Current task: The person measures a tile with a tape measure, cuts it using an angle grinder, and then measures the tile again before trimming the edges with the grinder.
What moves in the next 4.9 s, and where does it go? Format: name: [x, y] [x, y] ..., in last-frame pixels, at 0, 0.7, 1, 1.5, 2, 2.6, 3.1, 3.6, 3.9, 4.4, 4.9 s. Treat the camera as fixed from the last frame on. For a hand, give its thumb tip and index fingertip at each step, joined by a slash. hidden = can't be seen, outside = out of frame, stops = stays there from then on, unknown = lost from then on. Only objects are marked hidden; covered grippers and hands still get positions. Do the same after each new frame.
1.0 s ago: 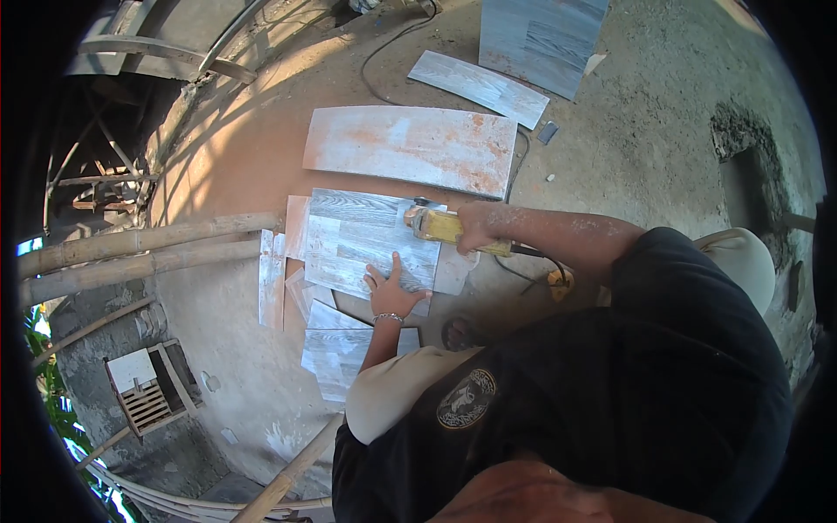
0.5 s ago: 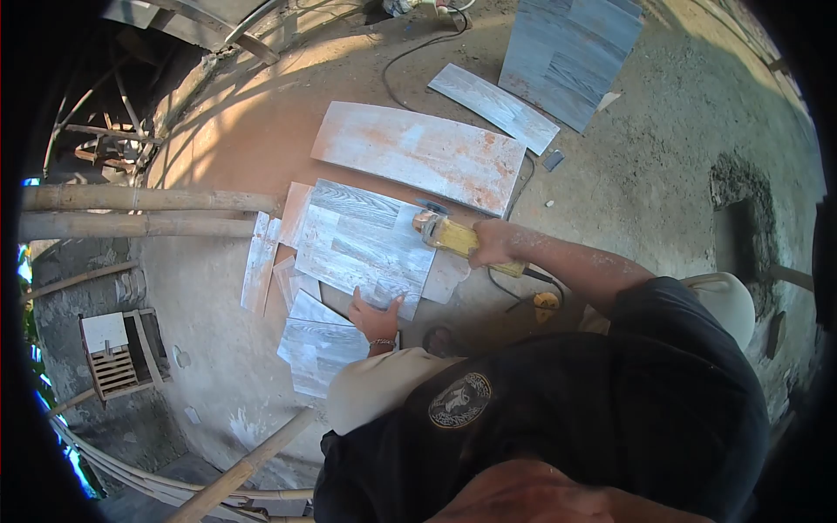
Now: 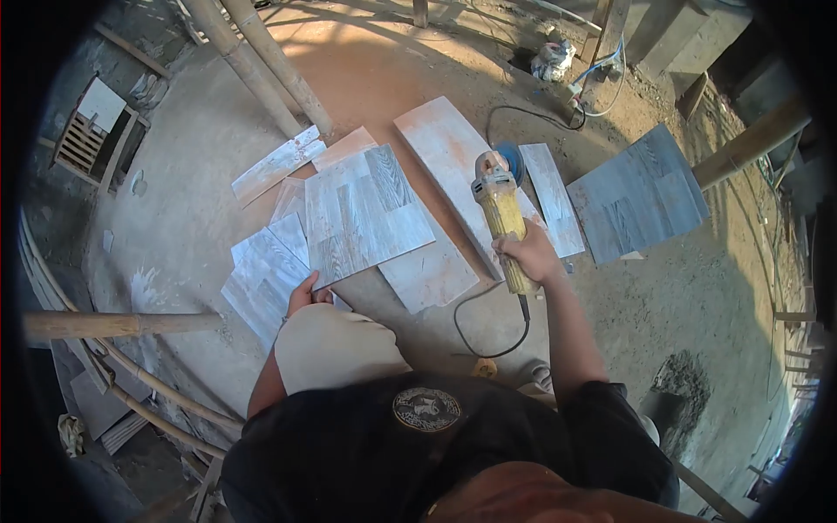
yellow angle grinder: [502, 216] [511, 201] [507, 204] [503, 204] [489, 210] [454, 209] [499, 177] [501, 186] [499, 182] [494, 181] [498, 193]
grey wood-grain tile: [366, 214] [343, 194] [344, 196] [363, 208] [383, 219] [359, 212] [374, 218] stops
left hand: [313, 270]/[322, 286] [287, 236]/[293, 247] [289, 238]/[294, 250] [317, 258]/[326, 275] [377, 276]/[361, 272] [431, 257]/[417, 254] [383, 278]/[375, 275] [383, 250]/[379, 225] [385, 249]/[383, 224] [250, 306]/[242, 330] [250, 290]/[237, 310]
right hand: [497, 245]/[507, 236] [505, 227]/[507, 222] [502, 230]/[505, 224] [498, 231]/[501, 224] [482, 228]/[479, 229] [444, 195]/[432, 204] [485, 203]/[505, 184] [488, 203]/[509, 189] [488, 202]/[508, 190] [490, 216]/[510, 191] [538, 330]/[549, 309]

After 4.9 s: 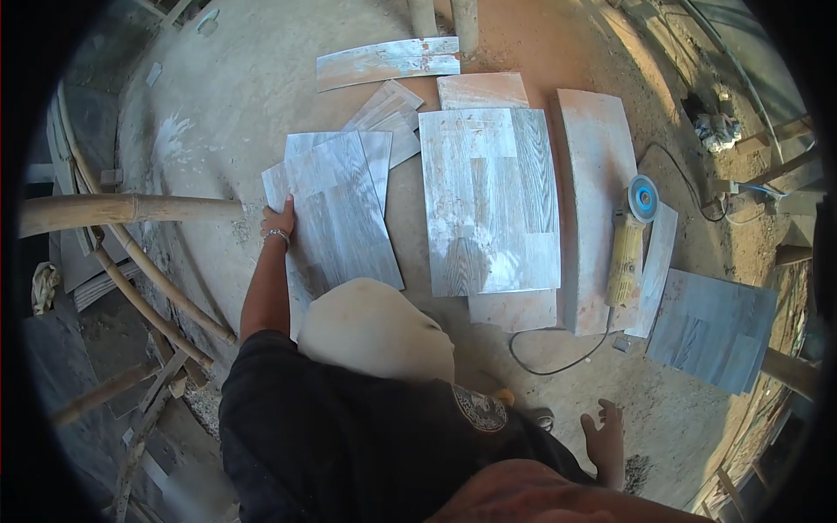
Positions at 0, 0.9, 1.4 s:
yellow tape measure: [504, 396] [474, 343] [451, 303]
left hand: [291, 196]/[265, 209] [437, 256]/[429, 262] [457, 295]/[463, 289]
right hand: [584, 421]/[603, 404] [495, 407]/[497, 392] [443, 321]/[466, 302]

